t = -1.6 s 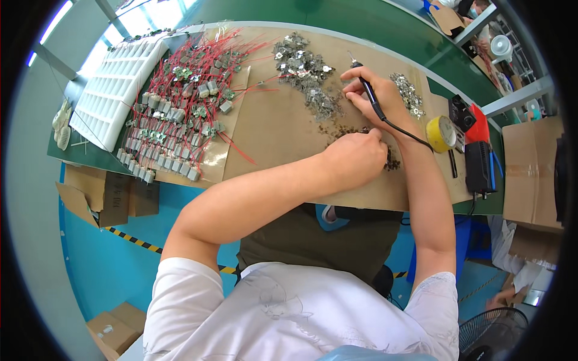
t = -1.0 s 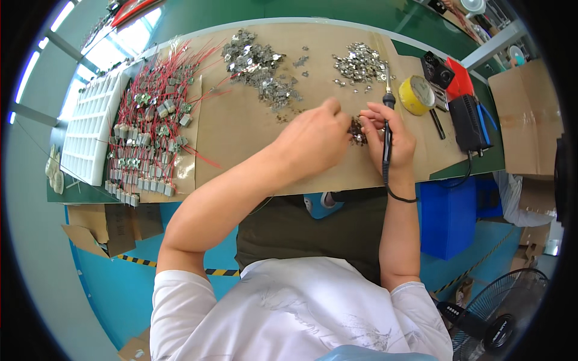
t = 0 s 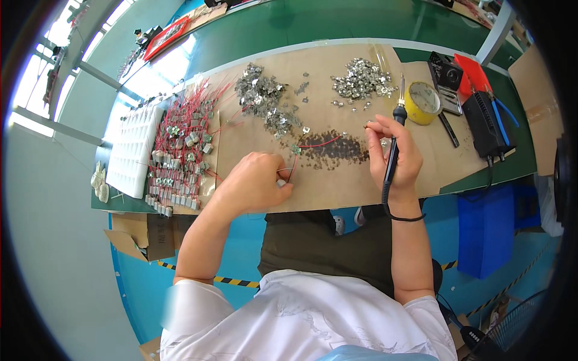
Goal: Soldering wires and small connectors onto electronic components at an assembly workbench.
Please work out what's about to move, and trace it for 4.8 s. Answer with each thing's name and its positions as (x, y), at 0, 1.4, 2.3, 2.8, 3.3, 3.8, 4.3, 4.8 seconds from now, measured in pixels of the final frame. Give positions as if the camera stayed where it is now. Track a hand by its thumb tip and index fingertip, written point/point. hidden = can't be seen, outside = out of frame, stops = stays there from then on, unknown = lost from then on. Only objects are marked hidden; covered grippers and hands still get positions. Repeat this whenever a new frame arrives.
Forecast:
black soldering iron: (396, 135) (366, 145) (380, 143) (466, 114) (460, 125) (357, 151) stops
thin solder wire: (285, 170) hidden (282, 220) (287, 221) (289, 218) (184, 191) (123, 170) hidden
small motor with red wires and circuit board: (296, 151) (330, 6) stops
small gray motor with white cap: hidden hidden hidden hidden hidden hidden (165, 154) (142, 141)
small flat metal contact plate: hidden hidden (351, 134) (350, 146) stops
left hand: (286, 187)/(278, 178) (305, 104)/(303, 96) (346, 131)/(345, 118) (346, 123)/(346, 123) (348, 113)/(356, 120) (301, 207)/(321, 204) (167, 156)/(162, 153) (146, 143)/(144, 137)
right hand: (372, 132)/(379, 118) (355, 145)/(351, 134) (356, 142)/(361, 126) (455, 85)/(459, 78) (447, 96)/(450, 88) (360, 142)/(358, 127) stops

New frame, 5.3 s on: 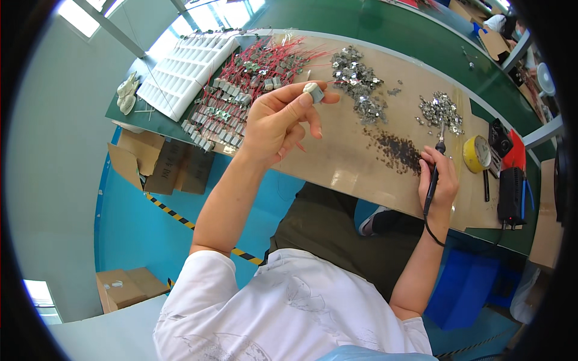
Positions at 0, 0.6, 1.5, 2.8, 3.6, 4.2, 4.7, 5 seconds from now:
black soldering iron: (436, 167) (436, 170) (510, 195) (495, 139) hidden hidden (505, 144) (513, 181)
small gray motor with white cap: (313, 92) (320, 124) (374, 167) hidden (436, 22) (436, 14) hidden hidden
left hand: (302, 90)/(323, 83) (324, 132)/(318, 122) (371, 176)/(367, 164) (373, 166)/(378, 169) (315, 187)/(309, 177) (321, 180)/(311, 175) (322, 165)/(321, 137) (275, 121)/(267, 114)
right hand: (426, 161)/(429, 148) (428, 161)/(429, 148) (514, 187)/(512, 179) (374, 175)/(371, 154) (434, 21)/(435, 24) (448, 23)/(450, 19) (506, 146)/(500, 138) (515, 193)/(509, 187)

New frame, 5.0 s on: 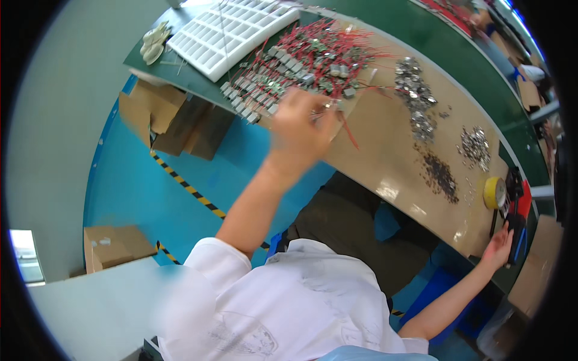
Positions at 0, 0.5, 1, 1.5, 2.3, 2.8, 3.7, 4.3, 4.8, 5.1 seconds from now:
black soldering iron: (512, 219) (513, 204) (495, 235) (474, 199) (463, 190) (462, 188) (454, 220) (454, 220) (455, 221) (458, 224)
small motor with red wires and circuit board: hidden hidden hidden (318, 48) (407, 195) stops
left hand: (330, 110)/(324, 100) (307, 77)/(291, 72) (306, 81)/(298, 72) (311, 53)/(300, 48) (414, 143)/(411, 130) (449, 140)/(438, 141) (429, 166)/(426, 160) stops
right hand: (511, 231)/(508, 223) (516, 208)/(512, 205) (499, 225)/(506, 222) (463, 192)/(466, 183) (445, 182)/(453, 174) (447, 184)/(459, 172) (449, 210)/(455, 204) (449, 209)/(454, 204) (450, 209)/(454, 204) (453, 213)/(459, 206)

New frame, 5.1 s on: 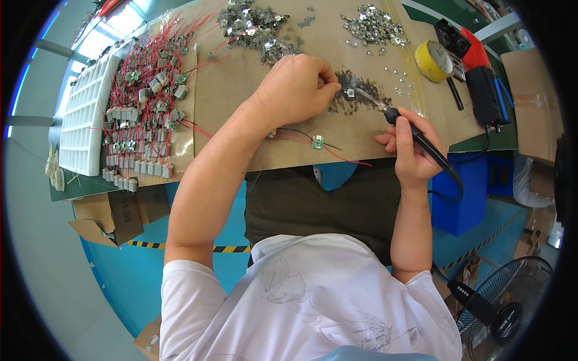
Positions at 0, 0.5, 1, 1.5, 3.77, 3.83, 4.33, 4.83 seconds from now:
black soldering iron: (411, 130) (352, 150) (368, 138) (381, 126) (401, 129) (400, 129) (399, 130) (417, 126)
thin solder wire: (342, 88) (222, 84) (97, 113) (39, 145) (259, 162) (259, 163) (259, 162) hidden
small motor with red wires and circuit board: (318, 142) (318, 140) (332, 130) (340, 116) (336, 107) stops
left hand: (333, 87)/(329, 85) (288, 33)/(295, 36) (327, 142)/(329, 125) (336, 128)/(338, 115) (334, 90)/(325, 86) stops
right hand: (395, 121)/(399, 109) (332, 148)/(333, 138) (346, 135)/(349, 125) (354, 124)/(361, 109) (387, 119)/(388, 107) (387, 119)/(387, 107) (386, 120)/(386, 108) (407, 118)/(410, 104)

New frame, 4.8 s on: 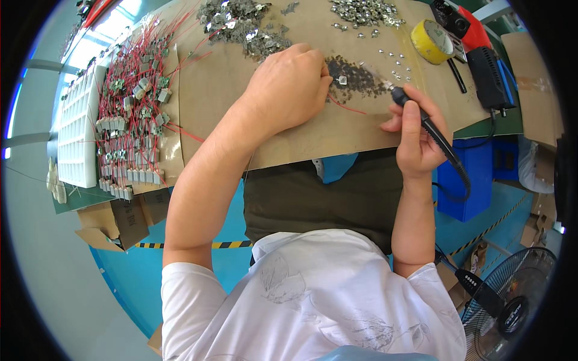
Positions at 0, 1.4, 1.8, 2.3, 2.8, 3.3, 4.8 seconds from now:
black soldering iron: (416, 111) (390, 96) (405, 94) (424, 125) (420, 126) (420, 126) (428, 126)
thin solder wire: hidden hidden hidden (282, 155) (284, 157) (284, 159) (271, 172)
small motor with red wires and circuit board: (330, 97) (326, 97) (323, 84) (343, 79) (354, 73) (352, 73) hidden
small flat metal contact plate: (342, 80) (339, 79) (335, 71) hidden hidden hidden hidden
left hand: (325, 77)/(315, 74) (320, 78)/(312, 74) (315, 67)/(306, 52) (342, 81)/(337, 77) (345, 85)/(336, 83) (345, 85)/(337, 83) (341, 78)/(337, 72)
right hand: (405, 103)/(407, 87) (372, 89)/(371, 74) (389, 87)/(393, 69) (418, 111)/(412, 103) (410, 110)/(407, 105) (410, 110)/(407, 105) (420, 112)/(416, 105)

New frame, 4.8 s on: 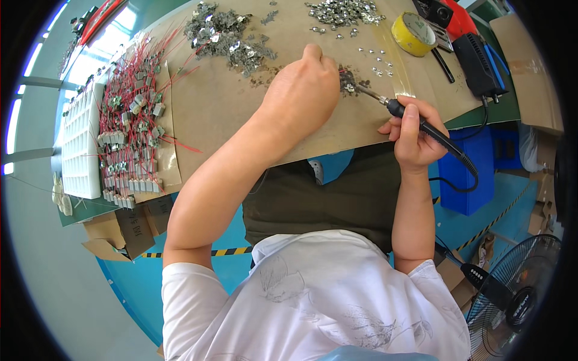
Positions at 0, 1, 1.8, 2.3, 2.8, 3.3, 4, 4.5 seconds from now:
black soldering iron: (415, 119) (407, 117) (387, 38) (306, 32) (399, 59) (394, 70) (377, 81) (375, 78)
thin solder wire: (265, 176) (259, 176) hidden hidden hidden hidden hidden (54, 181)
small motor with red wires and circuit board: hidden (339, 90) (284, 110) (257, 122) (270, 106) (287, 87) outside outside
left hand: (326, 80)/(322, 75) (332, 89)/(325, 85) (333, 92)/(326, 90) (333, 98)/(330, 91) (335, 92)/(327, 89) (272, 104)/(258, 101) (253, 27)/(251, 29) (158, 89)/(142, 102)
right hand: (406, 106)/(401, 99) (397, 102)/(393, 98) (356, 33)/(344, 17) (284, 52)/(271, 34) (359, 57)/(367, 34) (364, 69)/(372, 46) (358, 79)/(352, 61) (356, 76)/(350, 58)

